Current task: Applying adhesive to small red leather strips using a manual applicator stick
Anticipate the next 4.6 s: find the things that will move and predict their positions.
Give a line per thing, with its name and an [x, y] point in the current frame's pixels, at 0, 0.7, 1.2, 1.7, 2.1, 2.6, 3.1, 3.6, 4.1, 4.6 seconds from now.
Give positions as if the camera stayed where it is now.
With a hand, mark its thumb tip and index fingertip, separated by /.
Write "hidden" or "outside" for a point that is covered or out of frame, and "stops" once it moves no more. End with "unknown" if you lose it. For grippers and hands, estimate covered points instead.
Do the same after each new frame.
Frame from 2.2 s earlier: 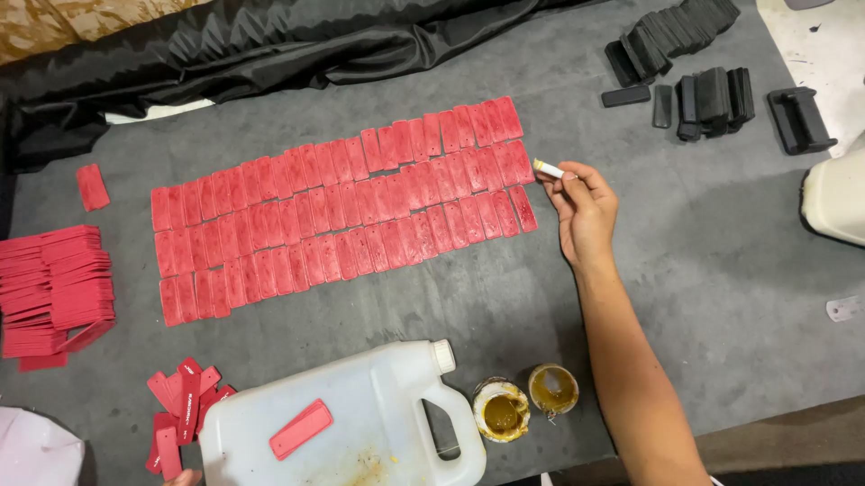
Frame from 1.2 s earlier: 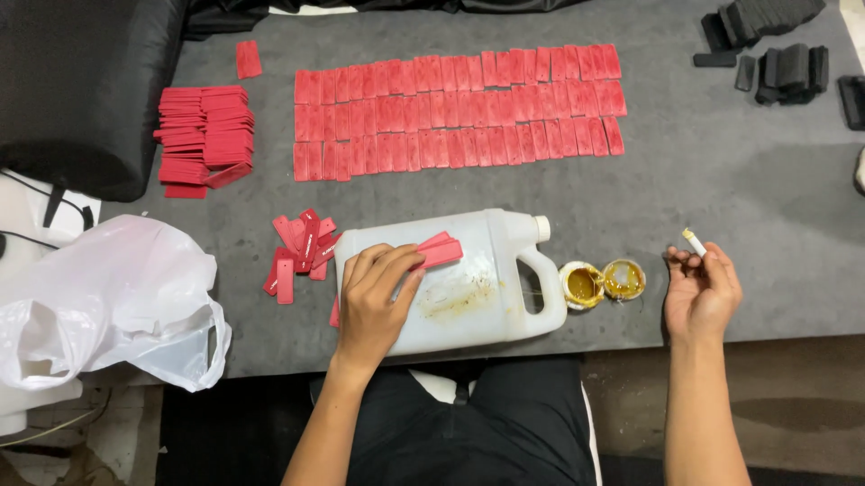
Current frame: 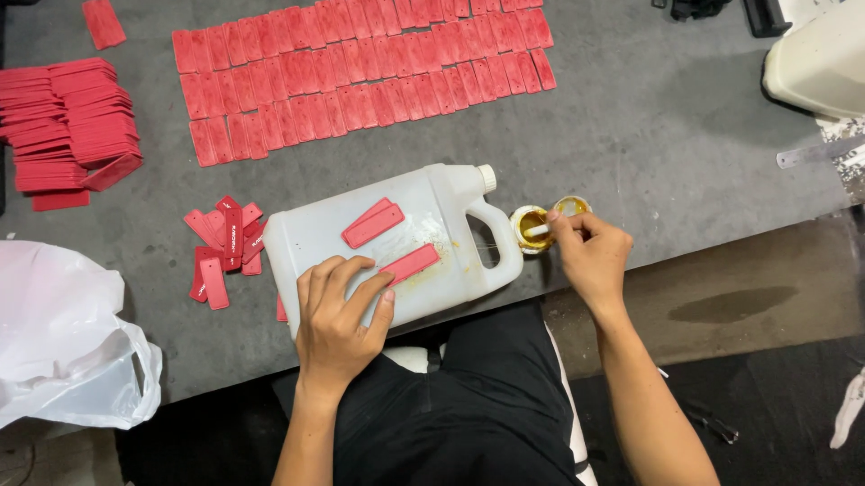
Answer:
white glue applicator stick: [539, 229] [550, 258] [746, 235] [420, 267] [409, 274] [425, 256] [401, 271] [374, 281] stops
red leather strip: [411, 263] [410, 264] [409, 266] [407, 265] [405, 264] [402, 266] [399, 266] [394, 264] stops
left hand: [389, 288]/[390, 278] [387, 291]/[386, 275] [372, 291]/[376, 278] [371, 296]/[374, 281] [368, 295]/[372, 283] [366, 295]/[370, 283] [352, 294]/[360, 284] [344, 290]/[350, 278] stops
right hand: [554, 212]/[559, 234] [559, 250]/[556, 250] [794, 241]/[784, 228] [432, 267]/[432, 261] [413, 283]/[407, 281] [436, 258]/[436, 255] [411, 268]/[408, 268] [383, 280]/[381, 280] stops

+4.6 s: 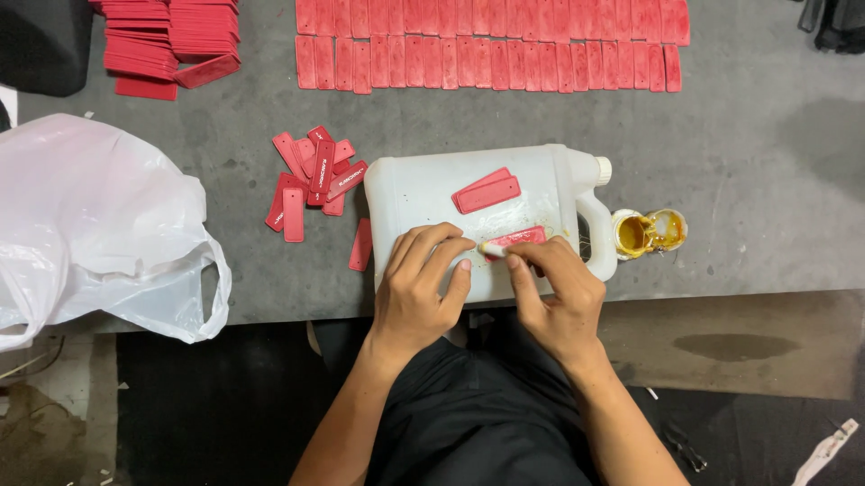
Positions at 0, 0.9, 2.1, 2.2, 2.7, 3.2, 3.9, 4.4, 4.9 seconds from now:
white glue applicator stick: [496, 251] [506, 268] [533, 255] [544, 243] [523, 258] [561, 237] [554, 232] [567, 233] [550, 240]
left hand: [463, 256]/[472, 243] [465, 255]/[474, 243] [467, 254]/[473, 245] [467, 254]/[473, 245] [470, 257]/[475, 246] [476, 262]/[485, 253] stops
right hand: [511, 252]/[505, 251] [516, 272]/[511, 271] [545, 259]/[539, 259] [557, 250]/[552, 248] [533, 266]/[528, 265] [572, 244]/[567, 241] [568, 238]/[561, 238] [581, 242]/[576, 242] [564, 248]/[557, 247]

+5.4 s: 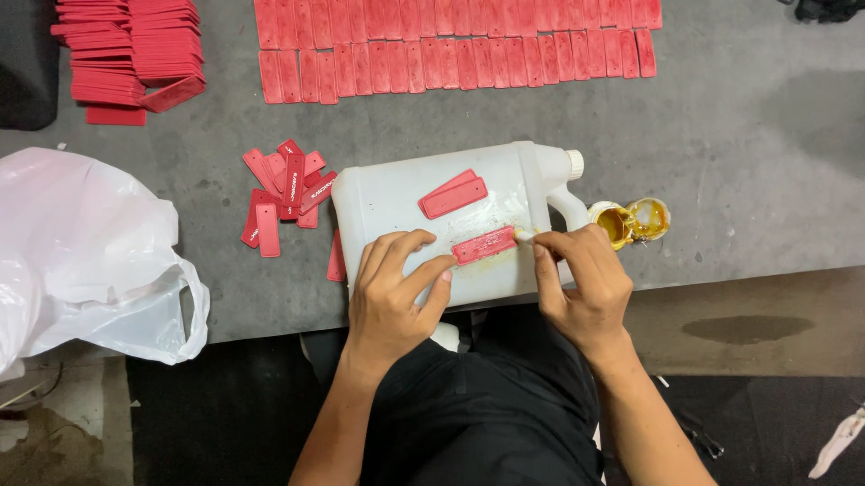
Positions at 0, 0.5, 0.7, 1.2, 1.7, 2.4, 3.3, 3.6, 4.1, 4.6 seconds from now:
white glue applicator stick: [527, 238] [520, 243] [519, 250] [514, 255] [500, 249] [523, 252] [513, 241] [522, 237] [488, 274] [538, 285]
left hand: [444, 268]/[452, 262] [443, 267]/[452, 262] [443, 267]/[452, 262] [442, 268]/[451, 263] [442, 269]/[450, 262] [442, 268]/[452, 262] [442, 269]/[451, 264] [441, 270]/[452, 263] [443, 270]/[452, 265] [450, 272]/[441, 243]
right hand: [540, 239]/[534, 240] [531, 252]/[523, 250] [532, 254]/[524, 255] [523, 264]/[516, 262] [515, 258]/[507, 259] [533, 262]/[528, 260] [525, 247]/[520, 246] [534, 243]/[529, 242] [500, 281]/[494, 280] [562, 289]/[561, 284]

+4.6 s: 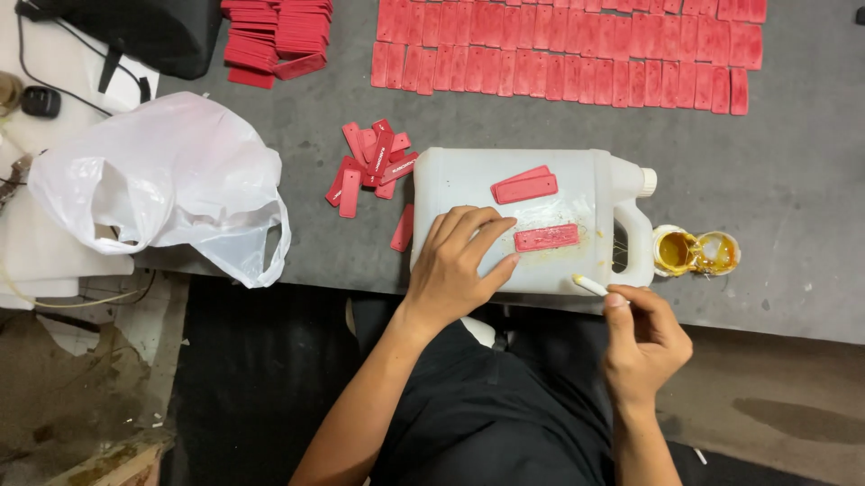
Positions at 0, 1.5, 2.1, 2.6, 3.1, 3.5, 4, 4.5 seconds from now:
white glue applicator stick: [593, 286] [812, 222] [808, 122] [786, 123] [779, 125] [785, 123] [786, 123] [790, 186]
red leather strip: [546, 238] [775, 124] [753, 101] [747, 101] [762, 91] stops
left hand: [513, 253]/[511, 223] [756, 111]/[770, 94] [750, 77]/[761, 75] [750, 75]/[761, 78] [779, 46]/[792, 46] [776, 27]/[800, 25] [578, 81]/[590, 81] [527, 191]/[534, 174]
right hand: [617, 293]/[617, 290] [837, 231]/[835, 227] [828, 128]/[825, 126] [797, 128]/[801, 123] [785, 126]/[787, 122] [793, 127]/[794, 124] [803, 130]/[798, 127] [807, 198]/[807, 194]

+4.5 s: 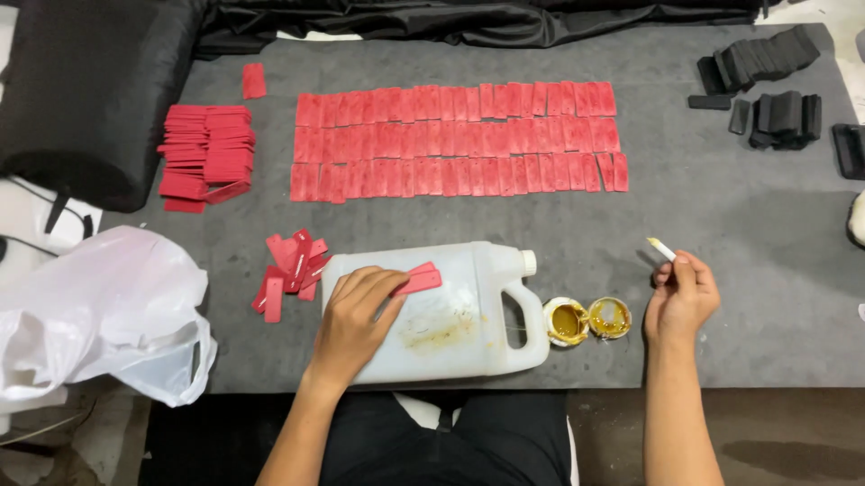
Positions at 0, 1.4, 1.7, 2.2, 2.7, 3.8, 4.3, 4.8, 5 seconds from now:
white glue applicator stick: [664, 250] [609, 331] [651, 337] [773, 419] [438, 334] [401, 335] [467, 355] [578, 324] [574, 318]
red leather strip: [416, 282] [434, 326] stops
left hand: [403, 294]/[405, 279] [403, 343]/[410, 337] [405, 344]/[409, 338] [402, 344]/[407, 334] [402, 342]/[405, 335] [378, 330]/[388, 323] [381, 330]/[394, 326] [392, 329]/[402, 326] [394, 328]/[406, 326]
right hand: [679, 259]/[678, 256] [629, 322]/[612, 345] [674, 345]/[661, 333] [806, 460]/[804, 422] [446, 337]/[443, 333] [407, 340]/[402, 339] [479, 363]/[479, 360] [584, 324]/[588, 321] [576, 318]/[583, 317]

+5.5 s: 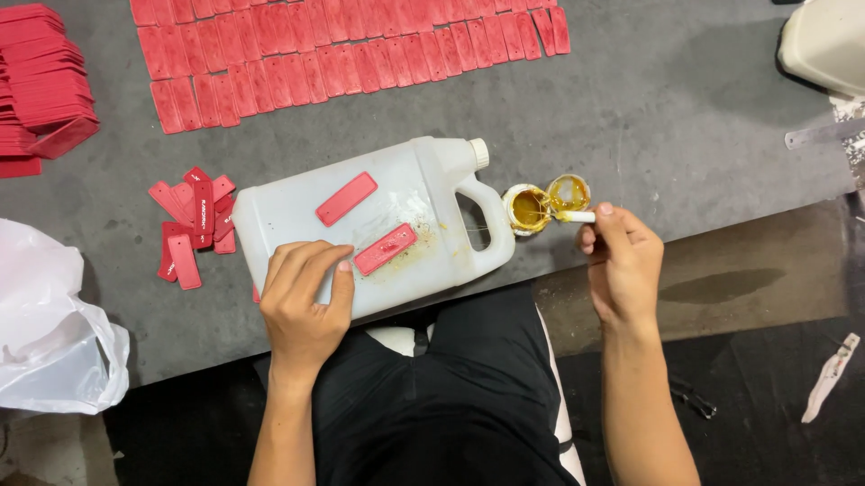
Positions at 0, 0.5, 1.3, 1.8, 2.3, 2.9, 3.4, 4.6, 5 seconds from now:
white glue applicator stick: [577, 216] [726, 225] [358, 269] [383, 247] [351, 272] [355, 267] [362, 268] [406, 228] [380, 240]
left hand: [340, 257]/[350, 252] [333, 260]/[344, 252] [326, 263]/[332, 252] [316, 263]/[325, 253] [310, 263]/[319, 253] [292, 261]/[304, 238] [299, 259]/[305, 237] [305, 259]/[311, 238] [305, 258]/[313, 238]
right hand: [602, 203]/[588, 215] [740, 244]/[747, 228] [372, 272]/[366, 269] [399, 252]/[394, 247] [365, 274]/[360, 273] [367, 264]/[360, 264] [375, 265]/[368, 266] [420, 227]/[412, 225] [397, 241]/[384, 241]

